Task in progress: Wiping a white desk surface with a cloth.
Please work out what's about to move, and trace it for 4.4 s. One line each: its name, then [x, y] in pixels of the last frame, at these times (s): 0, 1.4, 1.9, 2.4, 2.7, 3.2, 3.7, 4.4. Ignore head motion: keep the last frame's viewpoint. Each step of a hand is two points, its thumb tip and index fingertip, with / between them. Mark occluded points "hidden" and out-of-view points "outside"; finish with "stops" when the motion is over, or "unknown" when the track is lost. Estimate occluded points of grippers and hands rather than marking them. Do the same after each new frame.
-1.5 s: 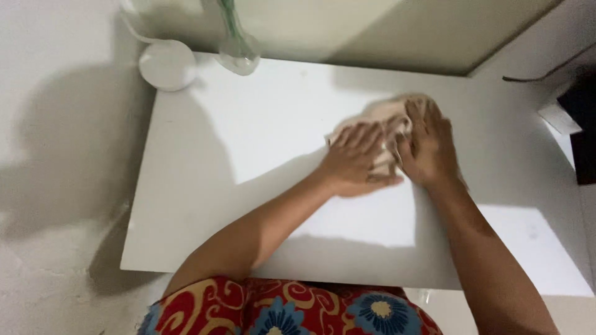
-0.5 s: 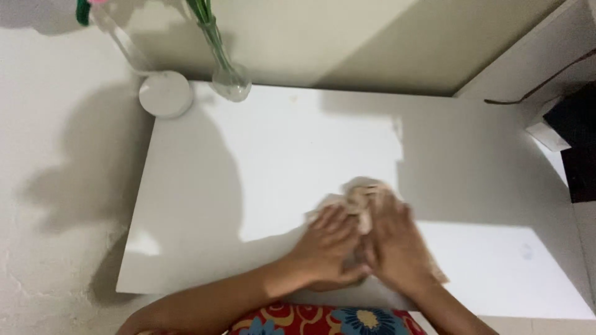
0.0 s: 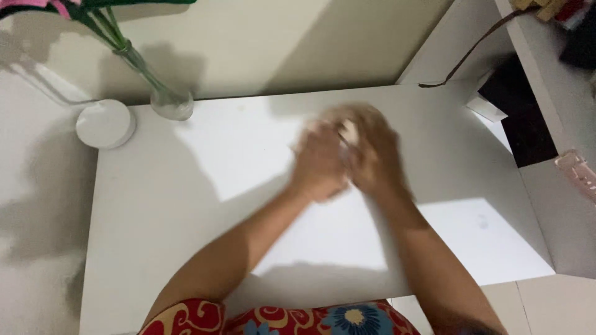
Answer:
beige cloth: [345, 140] [320, 157] [339, 147] [350, 149] [273, 177] [319, 153] [275, 149] [308, 132]
left hand: [341, 172]/[340, 131] [326, 246]/[326, 204] [334, 212]/[340, 185] [311, 197]/[322, 176] [346, 209]/[352, 179] [328, 188]/[318, 149] [278, 174]/[270, 148] [320, 145]/[300, 107]
right hand: [343, 133]/[343, 109] [286, 147]/[299, 101] [311, 125]/[309, 100] [325, 118]/[327, 102] [259, 191]/[249, 165] [342, 166]/[339, 132] [284, 170]/[283, 131] [293, 145]/[296, 105]

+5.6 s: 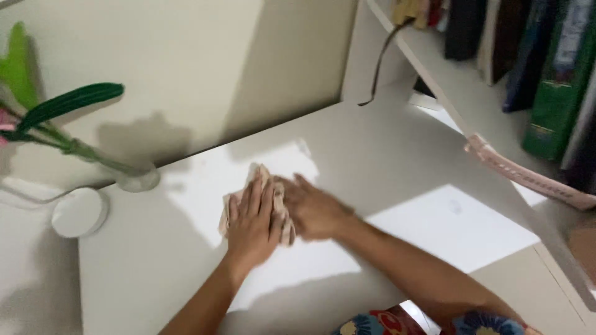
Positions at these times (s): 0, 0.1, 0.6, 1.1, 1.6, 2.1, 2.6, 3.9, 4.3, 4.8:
beige cloth: [272, 205] [265, 177] [253, 184] [226, 169] [197, 170] [193, 177] [173, 219] [444, 180] [350, 128] [382, 114]
left hand: [270, 207]/[264, 171] [259, 188]/[253, 162] [241, 194]/[242, 164] [229, 182]/[208, 157] [196, 184]/[187, 161] [200, 196]/[183, 173] [182, 232]/[159, 208] [435, 202]/[451, 174] [360, 137]/[350, 106] [394, 124]/[380, 101]
right hand: [289, 219]/[273, 189] [281, 181]/[273, 159] [275, 186]/[266, 163] [239, 172]/[235, 143] [207, 176]/[200, 147] [204, 178]/[189, 152] [185, 225]/[170, 202] [462, 194]/[479, 171] [363, 137]/[365, 117] [386, 121]/[394, 92]

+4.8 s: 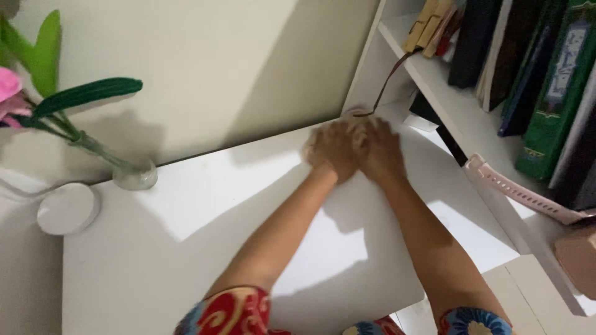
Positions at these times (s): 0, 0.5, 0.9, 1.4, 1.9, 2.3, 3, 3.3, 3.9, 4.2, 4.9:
beige cloth: [354, 140] [188, 195] [246, 164] [190, 193] [180, 173] [189, 170] [243, 170] [133, 284] [254, 289] outside [369, 167]
left hand: [364, 149]/[352, 128] [191, 195]/[174, 171] [252, 173]/[236, 146] [196, 201]/[181, 176] [191, 185]/[179, 162] [200, 180]/[186, 155] [257, 185]/[249, 157] [136, 285]/[108, 261] [253, 324]/[241, 282] outside/[116, 323] [380, 185]/[380, 156]
right hand: [357, 146]/[365, 121] [202, 209]/[191, 183] [257, 176]/[258, 143] [194, 190]/[187, 164] [191, 180]/[188, 155] [201, 174]/[198, 151] [238, 185]/[242, 148] [146, 289]/[127, 257] [273, 313]/[253, 275] outside/[117, 331] [384, 167]/[385, 150]

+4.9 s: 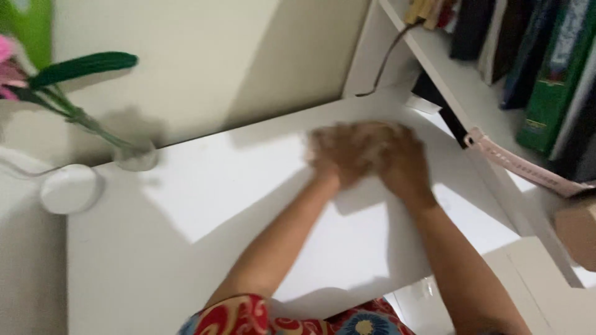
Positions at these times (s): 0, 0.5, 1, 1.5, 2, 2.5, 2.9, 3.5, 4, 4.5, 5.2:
beige cloth: [366, 149] [229, 163] [371, 155] [190, 184] [190, 155] [274, 146] [294, 160] [252, 171] [69, 261] [270, 152] [352, 123]
left hand: [377, 167]/[377, 138] [234, 168]/[225, 146] [376, 168]/[382, 142] [197, 192]/[187, 164] [202, 158]/[190, 137] [281, 153]/[273, 130] [307, 180]/[299, 147] [260, 197]/[258, 164] [77, 256]/[40, 246] [281, 170]/[273, 141] [351, 136]/[346, 111]
right hand: [381, 149]/[383, 132] [247, 164]/[232, 151] [380, 155]/[383, 136] [214, 195]/[197, 163] [194, 163]/[193, 127] [279, 153]/[278, 122] [298, 164]/[298, 132] [268, 170]/[264, 141] [85, 259]/[76, 236] [269, 150]/[274, 126] [356, 125]/[362, 99]

